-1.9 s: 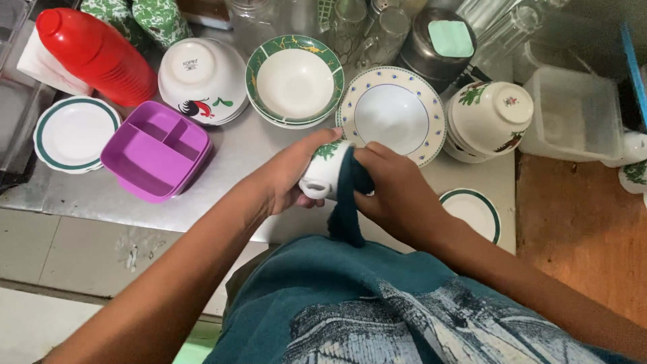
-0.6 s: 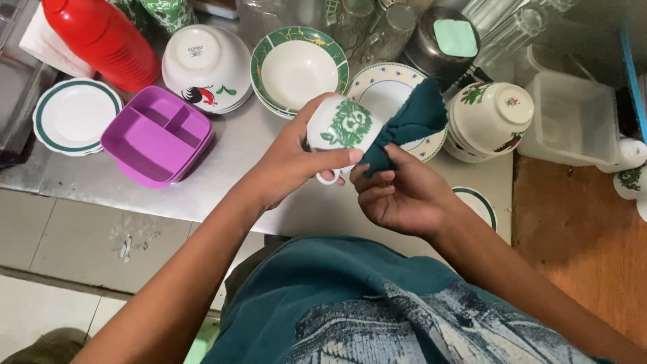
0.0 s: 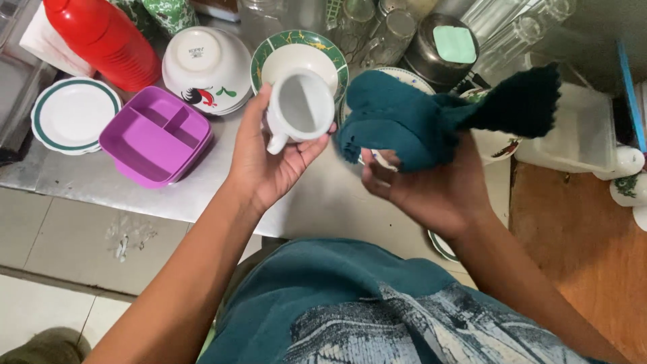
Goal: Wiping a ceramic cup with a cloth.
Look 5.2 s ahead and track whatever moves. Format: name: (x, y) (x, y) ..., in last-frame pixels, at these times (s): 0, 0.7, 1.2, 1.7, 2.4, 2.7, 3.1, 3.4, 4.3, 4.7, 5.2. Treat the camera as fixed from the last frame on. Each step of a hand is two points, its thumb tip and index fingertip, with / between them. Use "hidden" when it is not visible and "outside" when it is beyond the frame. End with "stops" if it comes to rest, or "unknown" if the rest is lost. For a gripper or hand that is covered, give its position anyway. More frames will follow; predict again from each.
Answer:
white ceramic cup with green floral pattern: (301, 106) (304, 110) (307, 112) (328, 124) (328, 139) (341, 144) (315, 110) (340, 112) (352, 137) (368, 120) (363, 147)
dark teal cloth: (425, 121) (409, 132) (392, 144) (360, 144) (357, 127) (369, 135) (342, 119) (366, 137) (373, 147) (374, 175) (388, 178)
left hand: (267, 84)/(307, 92) (260, 83)/(315, 99) (276, 85)/(308, 99) (318, 114)/(330, 118) (321, 114)/(334, 130) (332, 122)/(342, 122) (322, 109)/(326, 103) (336, 108)/(351, 107) (336, 120)/(340, 115) (382, 113)/(351, 97) (367, 151)/(353, 115)
right hand: (454, 111)/(385, 118) (437, 125)/(389, 124) (437, 146)/(395, 128) (394, 118)/(365, 100) (362, 140)/(363, 88) (380, 114)/(377, 110) (369, 108)/(359, 69) (404, 82)/(369, 73) (377, 108)/(367, 97) (387, 126)/(373, 119) (374, 151)/(371, 138)

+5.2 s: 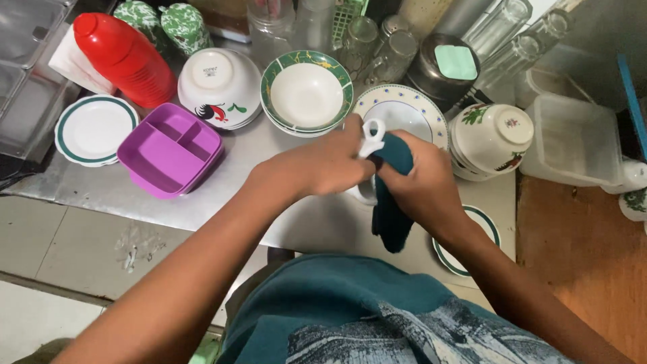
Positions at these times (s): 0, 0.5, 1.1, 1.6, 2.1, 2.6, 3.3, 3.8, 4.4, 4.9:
white ceramic cup with green floral pattern: (368, 162) (374, 151) (364, 130) (375, 162) (382, 134) (390, 125) (390, 120) (388, 126) (389, 136) (375, 186)
dark teal cloth: (392, 192) (389, 190) (372, 197) (406, 152) (384, 195) (386, 189) (384, 197) (390, 190) (383, 203) (396, 201)
left hand: (372, 166)/(358, 132) (369, 150)/(367, 116) (363, 145)/(346, 124) (371, 125)/(378, 154) (378, 110)/(367, 129) (382, 101)/(373, 110) (394, 140)/(368, 99) (399, 157)/(372, 105) (406, 159)/(378, 112) (385, 193)/(358, 168)
right hand: (379, 166)/(376, 153) (386, 156)/(383, 158) (374, 150)/(364, 152) (408, 159)/(396, 119) (390, 144)/(383, 135) (391, 135)/(387, 127) (399, 148)/(387, 137) (397, 151)/(391, 138) (400, 155)/(389, 148) (382, 186)/(379, 179)

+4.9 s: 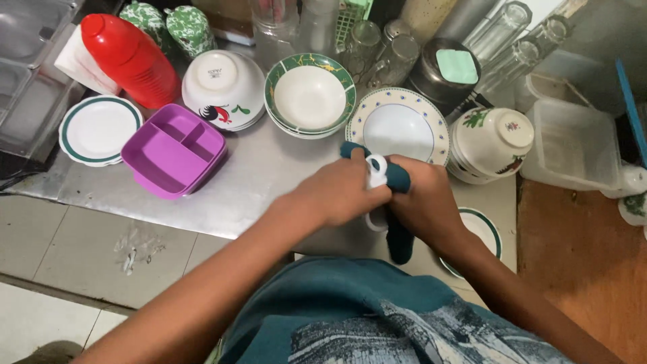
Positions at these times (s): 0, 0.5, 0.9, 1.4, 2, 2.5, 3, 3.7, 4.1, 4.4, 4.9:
white ceramic cup with green floral pattern: (375, 187) (369, 162) (353, 169) (363, 190) (385, 178) (372, 171) (341, 152) (347, 156) (345, 152) (342, 152) (347, 160)
dark teal cloth: (396, 202) (400, 186) (399, 143) (400, 180) (402, 216) (408, 160) (362, 162) (383, 193) (381, 187) stops
left hand: (385, 194)/(359, 169) (356, 156)/(349, 143) (348, 154)/(347, 145) (353, 175)/(371, 187) (398, 144)/(386, 166) (377, 134)/(384, 159) (324, 131)/(346, 134) (318, 132)/(338, 134) (318, 126)/(339, 130) (316, 123)/(339, 126) (322, 128)/(334, 137)
right hand: (382, 187)/(379, 180) (390, 167)/(392, 175) (449, 121)/(411, 135) (388, 141)/(383, 148) (411, 131)/(391, 144) (401, 132)/(399, 136) (356, 158)/(359, 132) (385, 171)/(376, 147) (385, 165)/(375, 133) (386, 170)/(373, 138) (382, 167)/(371, 133)

